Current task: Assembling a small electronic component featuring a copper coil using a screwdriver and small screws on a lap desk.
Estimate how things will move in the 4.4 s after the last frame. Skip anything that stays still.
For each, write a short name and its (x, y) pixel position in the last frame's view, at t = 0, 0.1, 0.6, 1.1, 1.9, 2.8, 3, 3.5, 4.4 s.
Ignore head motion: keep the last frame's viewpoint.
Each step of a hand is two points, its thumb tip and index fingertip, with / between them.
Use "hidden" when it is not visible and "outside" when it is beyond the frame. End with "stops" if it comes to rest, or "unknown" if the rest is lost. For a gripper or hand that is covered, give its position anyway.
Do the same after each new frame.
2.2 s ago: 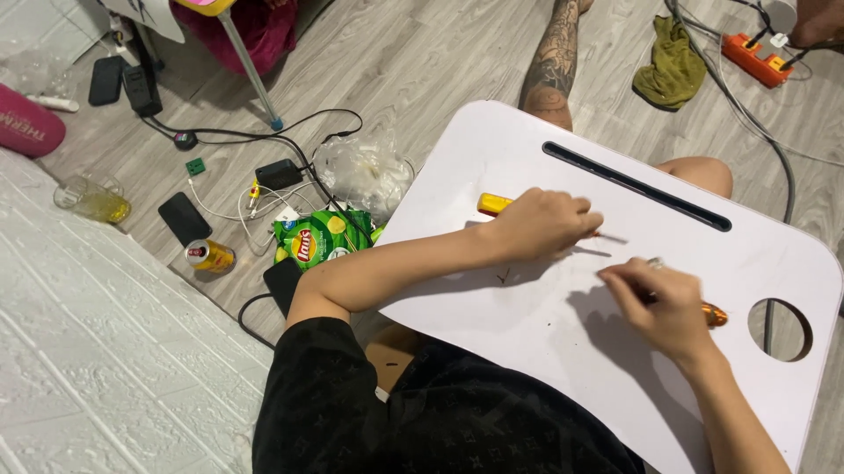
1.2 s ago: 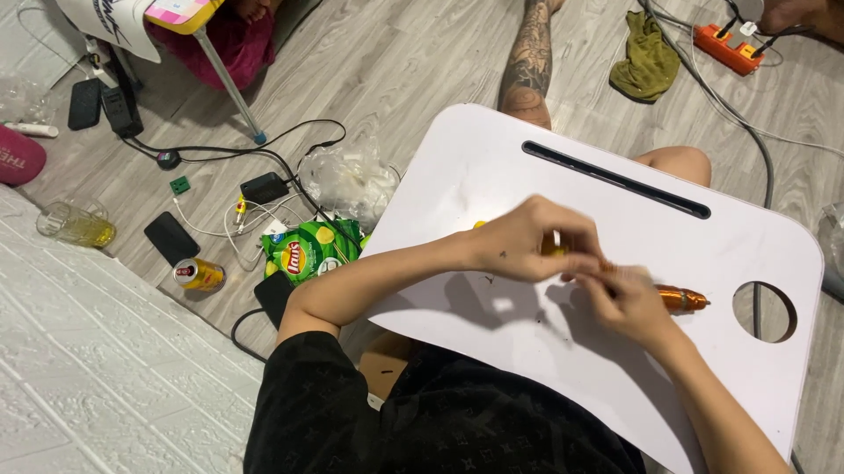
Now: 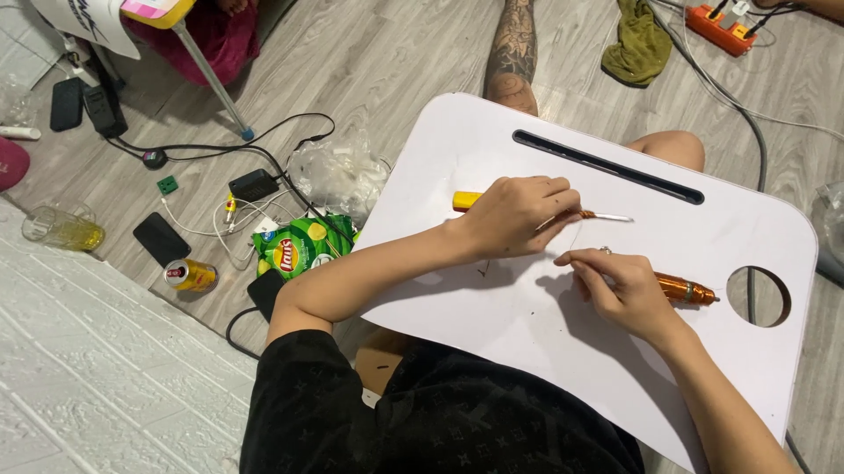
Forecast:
yellow and red screwdriver: (541, 211) (551, 232) (531, 213) (530, 224) (543, 244) (529, 227) (539, 217) (530, 218) (542, 250)
left hand: (574, 212)/(571, 209) (585, 242)/(586, 238) (565, 217)/(562, 214) (564, 234)/(549, 231) (575, 262)/(570, 261) (552, 239)/(550, 236) (571, 218)/(568, 218) (560, 224)/(556, 223) (566, 266)/(562, 267)
right hand: (577, 261)/(560, 266) (575, 262)/(560, 261) (580, 258)/(570, 257) (575, 274)/(570, 268) (598, 267)/(584, 252) (582, 258)/(578, 262) (576, 262)/(574, 266) (578, 270)/(569, 263) (597, 258)/(592, 254)

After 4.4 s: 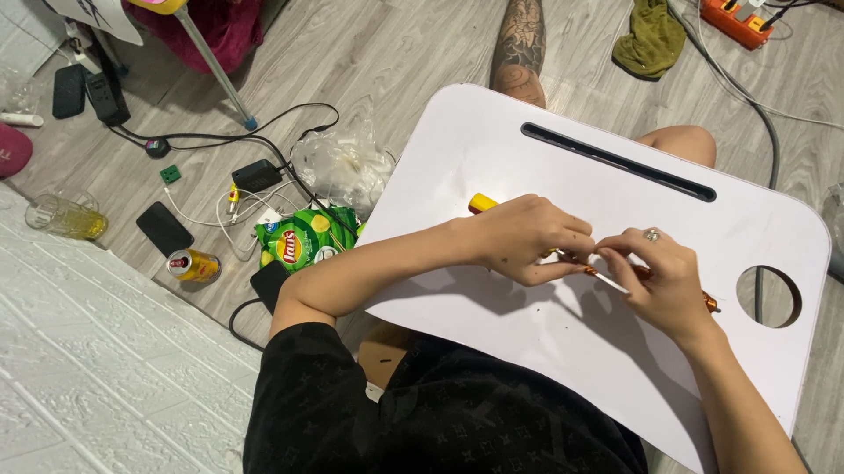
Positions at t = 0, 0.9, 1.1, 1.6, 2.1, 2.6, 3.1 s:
left hand: (575, 262)/(571, 264) (595, 254)/(611, 249) (581, 275)/(607, 262) (575, 288)/(569, 273) (570, 280)/(561, 267) (568, 280)/(567, 271) (565, 280)/(559, 270)
right hand: (606, 255)/(601, 251) (588, 259)/(589, 254) (588, 269)/(599, 274) (587, 275)/(597, 276) (581, 291)/(596, 279) (579, 289)/(620, 293) (579, 286)/(613, 289)

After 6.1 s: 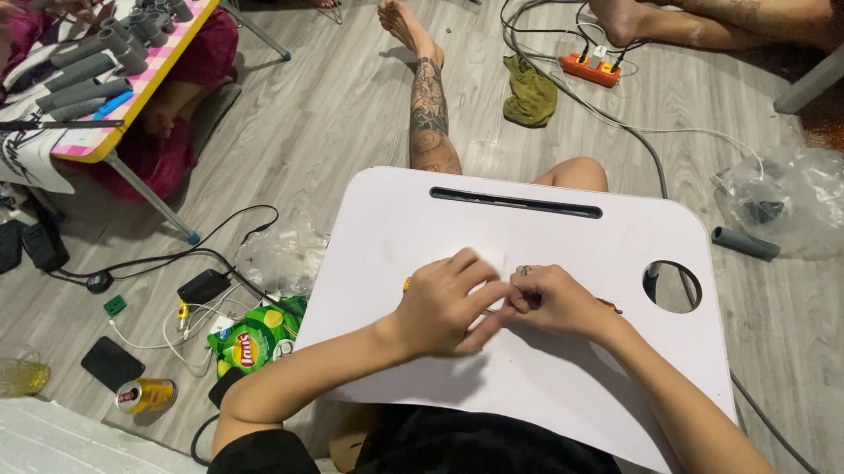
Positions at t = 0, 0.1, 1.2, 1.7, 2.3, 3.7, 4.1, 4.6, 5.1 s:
left hand: (504, 328)/(492, 314) (513, 303)/(500, 290) (507, 321)/(502, 302) (509, 321)/(500, 303) (504, 320)/(498, 302) (501, 312)/(494, 301) (502, 311)/(493, 303) (498, 293)/(492, 290) (482, 291)/(484, 291)
right hand: (504, 321)/(529, 313) (504, 320)/(527, 313) (509, 319)/(530, 314) (510, 319)/(532, 313) (511, 319)/(532, 313) (507, 315)/(526, 310) (510, 314)/(528, 309) (511, 297)/(522, 296) (503, 292)/(512, 297)

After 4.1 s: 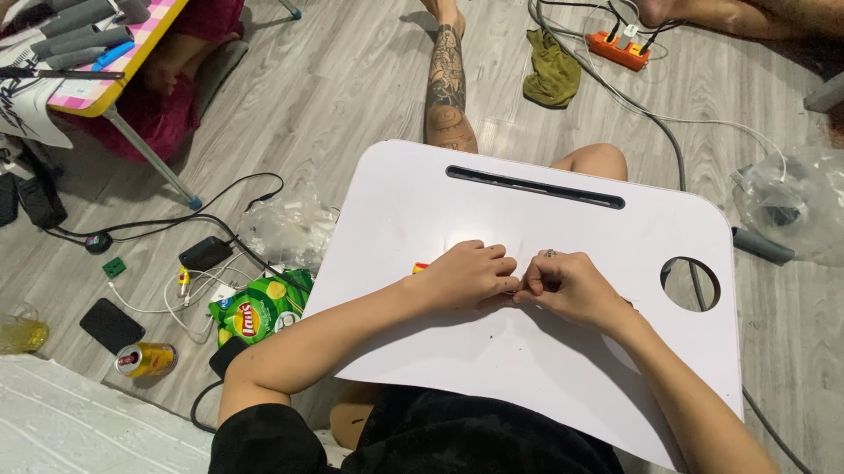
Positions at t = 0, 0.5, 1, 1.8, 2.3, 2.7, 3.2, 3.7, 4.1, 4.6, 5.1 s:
yellow and red screwdriver: (480, 280) (482, 274) (476, 281) (488, 264) (485, 261) (482, 258) (493, 271) (498, 306) (476, 279) (480, 277) (468, 259)
copper coil motor armature: (626, 303) (626, 303) (626, 303) hidden hidden (576, 280) (566, 284) (566, 263) (554, 259) (531, 253) (513, 268)
left hand: (514, 295)/(505, 287) (510, 278)/(505, 274) (494, 274)/(496, 274) (519, 260)/(520, 253) (516, 258)/(518, 252) (513, 253)/(515, 247) (518, 267)/(527, 265) (522, 318)/(531, 312) (502, 275)/(522, 266) (512, 282)/(509, 282) (494, 254)/(493, 260)
right hand: (521, 299)/(541, 296) (523, 282)/(536, 282) (516, 277)/(526, 282) (524, 275)/(521, 273) (520, 278)/(516, 283) (521, 273)/(513, 282) (532, 279)/(516, 282) (525, 300)/(520, 303) (523, 296)/(515, 287) (519, 281)/(511, 279) (519, 291)/(507, 288)

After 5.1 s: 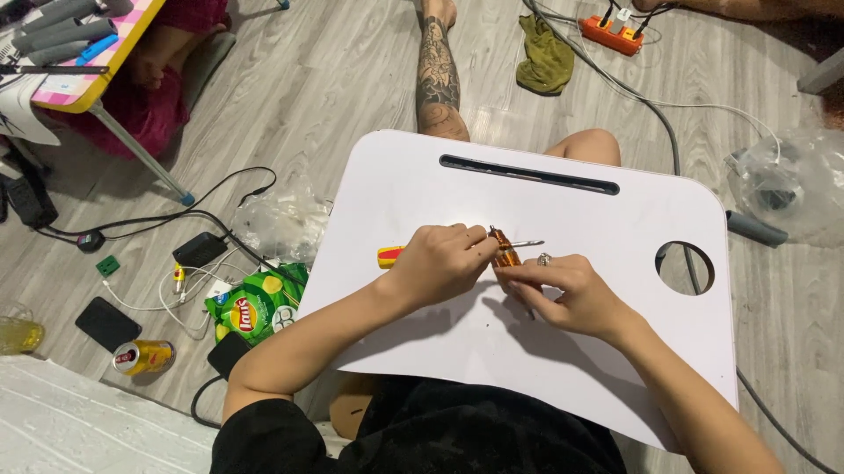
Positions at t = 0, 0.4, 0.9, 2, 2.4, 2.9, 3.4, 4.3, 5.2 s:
yellow and red screwdriver: (462, 250) (473, 287) (474, 262) (481, 285) (466, 258) (477, 269) (459, 239) (471, 282) (460, 272)
copper coil motor armature: (506, 258) (500, 271) (497, 282) (508, 338) (520, 345) stops
left hand: (488, 244)/(487, 250) (504, 297)/(494, 294) (505, 266)/(497, 265) (509, 290)/(508, 294) (488, 257)/(486, 264) (501, 272)/(502, 278) (484, 236)/(482, 244) (498, 293)/(495, 293) (484, 282)/(481, 280)
right hand: (514, 281)/(501, 278) (518, 269)/(518, 274) (513, 282)/(504, 274) (522, 275)/(510, 274) (526, 269)/(518, 274) (523, 264)/(516, 270) (510, 280)/(508, 279) (524, 261)/(519, 263) (526, 269)/(521, 275)

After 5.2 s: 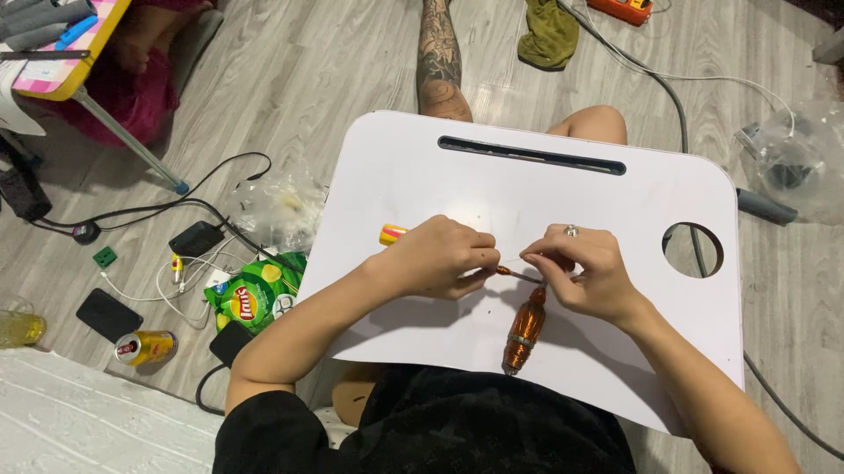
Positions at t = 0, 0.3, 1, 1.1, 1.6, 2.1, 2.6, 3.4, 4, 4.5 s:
yellow and red screwdriver: (462, 258) (460, 225) (473, 241) (476, 262) (470, 236) (473, 239) (470, 235) (475, 266) (478, 265) (483, 259)
left hand: (487, 267)/(483, 266) (482, 217)/(480, 231) (499, 240)/(492, 247) (501, 265)/(494, 269) (494, 237)/(489, 241) (495, 236)/(490, 248) (491, 230)/(488, 240) (501, 267)/(498, 272) (502, 271)/(494, 271) (503, 257)/(498, 259)
right hand: (529, 254)/(524, 260) (516, 264)/(510, 266) (518, 264)/(511, 267) (523, 257)/(513, 257) (515, 268)/(505, 266) (515, 267)/(508, 270) (517, 265)/(512, 267) (528, 247)/(519, 248) (533, 246)/(524, 249) (520, 260)/(514, 263)

